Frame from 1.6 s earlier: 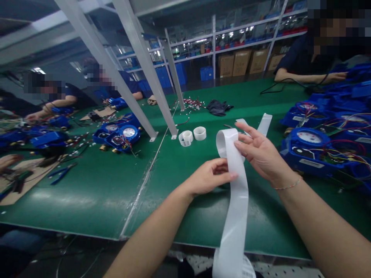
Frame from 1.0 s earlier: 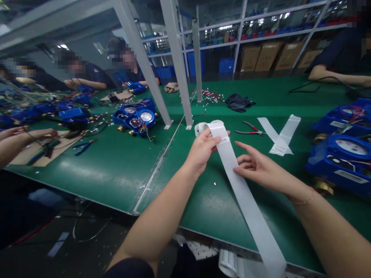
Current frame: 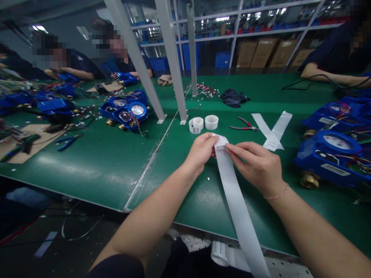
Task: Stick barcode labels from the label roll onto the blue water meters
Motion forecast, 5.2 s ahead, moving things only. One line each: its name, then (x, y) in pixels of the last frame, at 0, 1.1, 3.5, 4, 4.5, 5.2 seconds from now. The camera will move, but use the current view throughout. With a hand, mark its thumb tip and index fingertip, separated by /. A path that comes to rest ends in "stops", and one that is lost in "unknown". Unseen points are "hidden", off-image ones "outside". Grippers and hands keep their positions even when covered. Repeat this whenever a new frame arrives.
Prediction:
long white barcode label strip: (234, 193) (232, 193) (246, 179) (229, 185) (235, 187) (235, 190)
small barcode label: (221, 147) (241, 118) hidden (267, 175) (270, 189) (256, 206)
small barcode label: hidden (228, 146) hidden (257, 184) (256, 198) (275, 237)
left hand: (220, 137)/(219, 141) (229, 136)/(232, 146) (241, 269)/(247, 269) (224, 193)/(235, 196) (231, 197)/(241, 196) (231, 197)/(244, 200)
right hand: (231, 156)/(224, 146) (234, 149)/(244, 122) unknown

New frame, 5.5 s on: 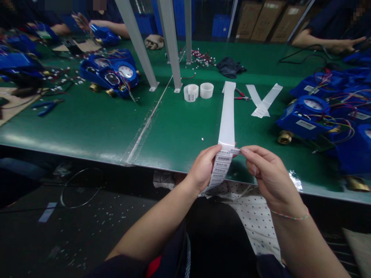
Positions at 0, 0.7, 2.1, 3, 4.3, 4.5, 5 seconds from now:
small barcode label: (233, 150) (225, 146) (226, 149) (227, 150) (226, 150) (227, 152) hidden
small barcode label: (249, 165) (243, 166) (242, 169) (239, 170) (234, 145) (227, 147) (226, 144)
right hand: (241, 148)/(239, 152) (232, 145)/(232, 146) (232, 149)/(232, 150) (231, 151)/(231, 152) (240, 145)/(245, 139) (232, 145)/(238, 138) (230, 146)/(238, 138)

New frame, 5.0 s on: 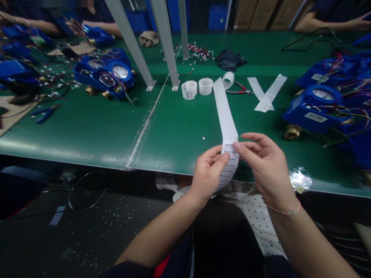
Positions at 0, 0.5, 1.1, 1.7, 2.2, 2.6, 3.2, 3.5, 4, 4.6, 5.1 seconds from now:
long white barcode label strip: (230, 134) (229, 134) (230, 136) (230, 133) (236, 140) (247, 150) (217, 139) (219, 139) (221, 133) (233, 129) (246, 129)
left hand: (231, 153)/(235, 145) (230, 149)/(233, 149) (230, 147)/(231, 152) (229, 149)/(231, 157) (235, 148)/(229, 159) (250, 163)/(247, 173) (223, 87)/(224, 87) (234, 110)/(238, 111) (221, 83)/(233, 103) (202, 74)/(203, 73) (222, 78)/(228, 80)
right hand: (234, 146)/(242, 136) (232, 146)/(242, 137) (233, 144)/(228, 148) (230, 146)/(226, 150) (236, 149)/(233, 155) (236, 95)/(231, 98) (220, 114)/(219, 117) (238, 93)/(229, 102) (238, 92)/(233, 99) (220, 116)/(223, 124) (223, 110)/(221, 106)

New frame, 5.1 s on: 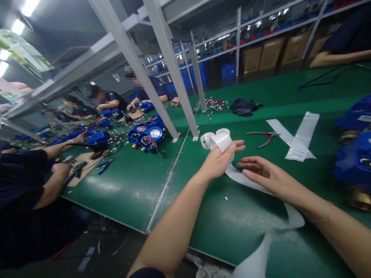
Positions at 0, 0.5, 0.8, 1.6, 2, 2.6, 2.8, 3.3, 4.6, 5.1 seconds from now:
long white barcode label strip: (278, 201) (304, 231) (303, 239) (302, 225) (282, 215) (290, 214) (277, 212) (239, 187) (228, 200) hidden
small barcode label: hidden (239, 168) (237, 170) (260, 135) (253, 145) (263, 137) (295, 128) (253, 148) (306, 126) (318, 127)
left hand: (236, 143)/(243, 140) (242, 148)/(244, 145) (237, 147)/(243, 150) (243, 151)/(243, 141) (226, 137)/(223, 128) (221, 134)/(230, 138) (276, 179)/(270, 177) (216, 136)/(219, 139) unknown
right hand: (243, 173)/(241, 162) (243, 170)/(246, 159) (243, 172)/(238, 162) (254, 160)/(261, 141) (239, 173)/(256, 145) (248, 164)/(266, 139) (268, 148)/(296, 128) (241, 186)/(255, 145) (269, 153)/(301, 132) (277, 153)/(306, 132)

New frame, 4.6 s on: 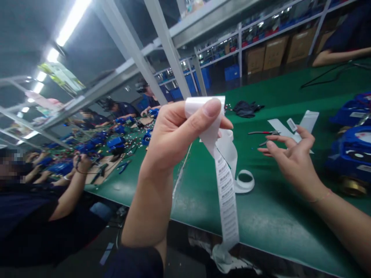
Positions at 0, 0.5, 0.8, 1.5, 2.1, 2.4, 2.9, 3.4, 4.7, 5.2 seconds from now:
long white barcode label strip: (221, 166) (183, 91) (189, 88) (280, 152) (274, 174) (262, 169) (258, 171) (262, 177) stops
small barcode label: (292, 124) (301, 124) (370, 87) (309, 97) (277, 136) (266, 141) (269, 139) (257, 156) (256, 160) (255, 159)
right hand: (263, 148)/(290, 130) (269, 147)/(294, 129) (313, 132)/(351, 96) (292, 119)/(299, 101) (267, 150)/(279, 139) (261, 152)/(269, 143) (265, 150)/(273, 140) (261, 155)/(263, 156) (259, 157)/(261, 157) (258, 158)/(262, 151)

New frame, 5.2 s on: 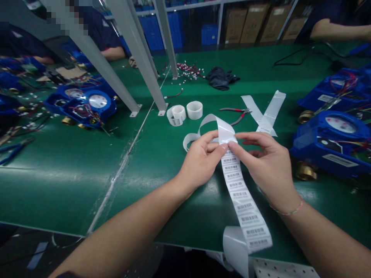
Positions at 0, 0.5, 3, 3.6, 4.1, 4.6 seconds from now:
long white barcode label strip: (232, 170) (228, 168) hidden (269, 223) (261, 247) outside
left hand: (233, 145)/(234, 135) (232, 148)/(231, 136) (269, 208)/(243, 192) (270, 256)/(250, 221) (277, 272)/(275, 233) outside/(258, 258)
right hand: (231, 144)/(237, 134) (230, 146)/(228, 148) unknown

